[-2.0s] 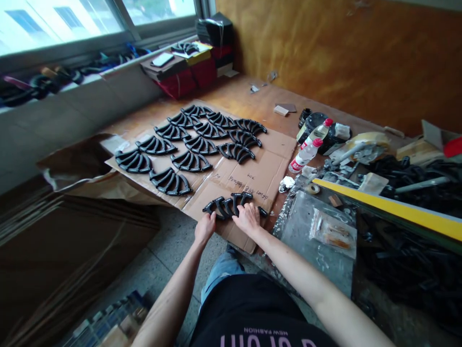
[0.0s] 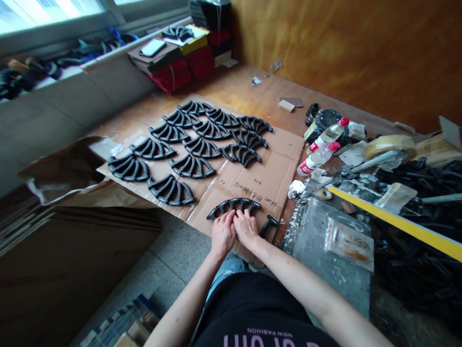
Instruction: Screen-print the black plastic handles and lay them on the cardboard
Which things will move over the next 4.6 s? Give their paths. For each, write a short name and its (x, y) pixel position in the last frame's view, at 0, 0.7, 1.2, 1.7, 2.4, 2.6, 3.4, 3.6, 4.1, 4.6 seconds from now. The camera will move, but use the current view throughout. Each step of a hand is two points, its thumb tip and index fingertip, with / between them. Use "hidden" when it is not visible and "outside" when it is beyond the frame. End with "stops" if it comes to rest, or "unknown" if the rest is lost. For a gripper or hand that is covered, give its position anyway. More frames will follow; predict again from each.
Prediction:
screen-printing frame with yellow edge: (393, 212) (393, 212) (393, 212) (393, 212) (393, 212) (393, 212) (375, 286) (348, 269) (347, 268) (387, 295)
small squeegee: (395, 198) (395, 198) (395, 198) (395, 198) (395, 198) (395, 198) (395, 198) (395, 198) (391, 270) (428, 241)
nested bunch of black handles: (235, 207) (230, 169) (235, 175) stops
black plastic handle: (215, 213) (214, 166) (222, 170) stops
black plastic handle: hidden hidden hidden (424, 259) (399, 261) (351, 243) hidden hidden hidden hidden
left hand: (233, 224)/(235, 213) (223, 178)/(229, 173) unknown
right hand: (235, 221)/(232, 220) (227, 178)/(225, 179) (290, 215)/(287, 213) (424, 263)/(428, 259) (401, 275)/(406, 262) (356, 252)/(354, 246) unknown

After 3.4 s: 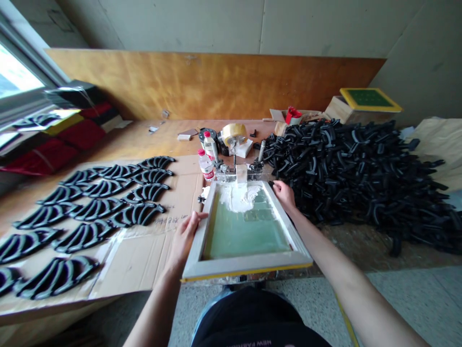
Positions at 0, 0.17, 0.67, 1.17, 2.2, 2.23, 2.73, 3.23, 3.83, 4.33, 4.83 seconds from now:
screen-printing frame with yellow edge: (244, 227) (243, 228) (242, 227) (243, 227) (238, 178) (238, 178) (238, 178) (244, 222) (242, 227) (243, 227) (244, 215)
small squeegee: (241, 176) (241, 176) (246, 210) (239, 181) (244, 167) (244, 167) (244, 167) (244, 167) (241, 196) (240, 211) (241, 173)
black plastic handle: hidden hidden hidden hidden (294, 211) (294, 211) (246, 209) hidden hidden hidden hidden
left hand: (198, 213)/(207, 213) (212, 230)/(207, 219) (213, 230)/(209, 222) (206, 223)/(205, 217) unknown

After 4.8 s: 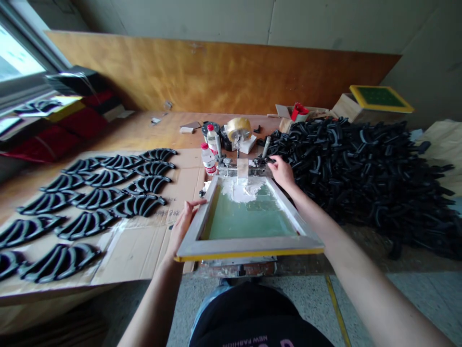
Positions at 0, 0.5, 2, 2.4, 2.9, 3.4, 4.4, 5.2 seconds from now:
screen-printing frame with yellow edge: (245, 212) (237, 174) (244, 223) (244, 223) (243, 223) (246, 200) (251, 174) (251, 174)
small squeegee: (243, 171) (243, 171) (243, 171) (244, 195) (245, 209) (245, 160) stops
black plastic handle: hidden (219, 221) (166, 238) stops
left hand: (191, 202)/(205, 201) (229, 223)/(235, 227) unknown
right hand: (267, 168)/(266, 162) (234, 228)/(233, 226) (270, 182)/(269, 175) (244, 198)/(243, 197) (246, 209)/(241, 210) (274, 175)/(273, 172) (244, 209)/(243, 206) (301, 217)/(301, 208)

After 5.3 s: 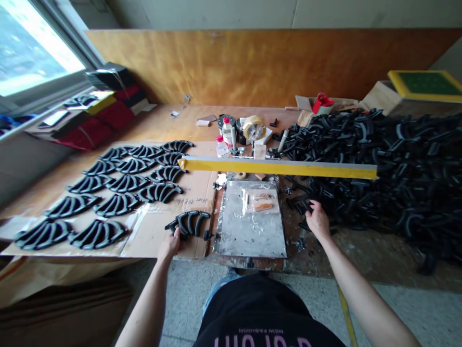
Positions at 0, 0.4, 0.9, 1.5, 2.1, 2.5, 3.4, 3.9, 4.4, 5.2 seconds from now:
screen-printing frame with yellow edge: (269, 167) (269, 167) (258, 209) (255, 216) (257, 219) (262, 176) (260, 168) (260, 168) (256, 218) (255, 218)
small squeegee: (260, 150) (260, 150) (260, 150) (257, 194) (258, 169) (260, 154) (260, 154) (260, 154) (260, 154) (257, 203)
black plastic handle: (309, 206) (255, 200) hidden hidden hidden (258, 199) (208, 220) (168, 237) stops
black plastic handle: hidden hidden hidden hidden hidden hidden (296, 200) (254, 199) hidden hidden
right hand: (308, 212)/(308, 203) (263, 203)/(255, 199) (286, 182)/(284, 179) (257, 197)/(255, 198) (257, 175)/(255, 161) (279, 182)/(279, 178) (294, 205)/(293, 201) (250, 205)/(250, 198) (282, 177)/(284, 166) (258, 203)/(255, 203)

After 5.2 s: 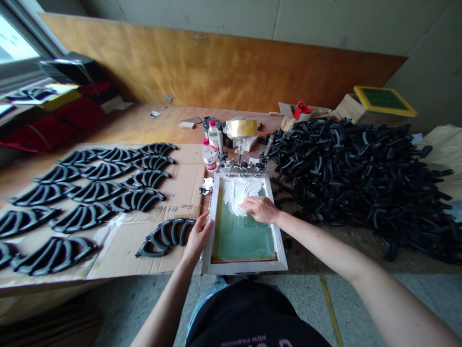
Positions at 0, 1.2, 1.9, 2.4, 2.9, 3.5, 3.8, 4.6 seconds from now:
screen-printing frame with yellow edge: (243, 222) (252, 172) (252, 172) (250, 169) (244, 218) (242, 221) (242, 220) (249, 169)
small squeegee: (246, 207) (244, 156) (244, 156) (244, 156) (244, 156) (249, 204) (247, 206) (244, 157)
black plastic handle: (147, 251) (147, 251) (140, 256) (136, 261) (136, 261) (136, 261) (136, 261) hidden
black plastic handle: hidden (181, 244) (162, 246) (146, 248) stops
black plastic handle: hidden (270, 195) (250, 202) (240, 203) hidden hidden hidden (245, 203)
left hand: (213, 220)/(210, 213) (179, 240)/(190, 243) unknown
right hand: (246, 207)/(243, 206) (270, 199)/(263, 199) (254, 205)/(252, 202) (239, 214)/(234, 201) (273, 180)/(273, 175) (250, 208)/(249, 209) (247, 209)/(244, 209) (254, 205)/(252, 200)

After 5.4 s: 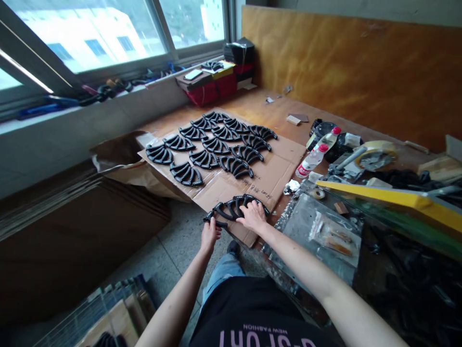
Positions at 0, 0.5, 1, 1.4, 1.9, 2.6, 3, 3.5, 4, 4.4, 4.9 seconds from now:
screen-printing frame with yellow edge: (386, 207) (386, 207) (386, 207) (386, 207) (386, 207) (386, 207) (386, 207) (386, 207) (386, 207) (386, 207) (342, 245)
black plastic handle: (263, 209) (263, 209) (263, 209) (263, 209) (263, 209) (263, 209) (255, 215) (270, 218) (270, 218) hidden hidden
black plastic handle: (249, 202) (248, 196) (250, 195) (250, 195) (253, 200) (254, 205) (252, 208) (265, 211) (265, 211) hidden hidden
black plastic handle: (240, 204) (240, 198) (242, 198) (241, 198) (242, 197) (232, 185) stops
black plastic handle: (231, 206) (231, 206) (231, 206) (231, 206) (232, 197) (225, 180) stops
black plastic handle: (212, 216) (213, 190) (213, 189) (207, 199) (210, 189) (205, 174) stops
black plastic handle: (222, 209) (222, 196) (223, 192) (217, 200) (220, 190) (215, 176) stops
black plastic handle: hidden hidden hidden hidden hidden hidden hidden outside (384, 268) (332, 233) hidden
left hand: (213, 217)/(217, 227) (215, 194)/(214, 198) (224, 198)/(226, 197) (220, 206)/(219, 208) (222, 196)/(222, 194) (217, 184)/(215, 180) (227, 193)/(226, 187) (268, 214)/(263, 209) (283, 222)/(276, 215) (299, 215)/(293, 208) (330, 201)/(323, 206)
right hand: (238, 219)/(242, 211) (232, 203)/(238, 201) (239, 202)/(242, 200) (237, 204)/(241, 202) (237, 202)/(237, 203) (220, 195)/(222, 188) (256, 203)/(254, 198) outside/(407, 338) (378, 267)/(377, 267) (332, 241)/(329, 226) (404, 245)/(389, 241)

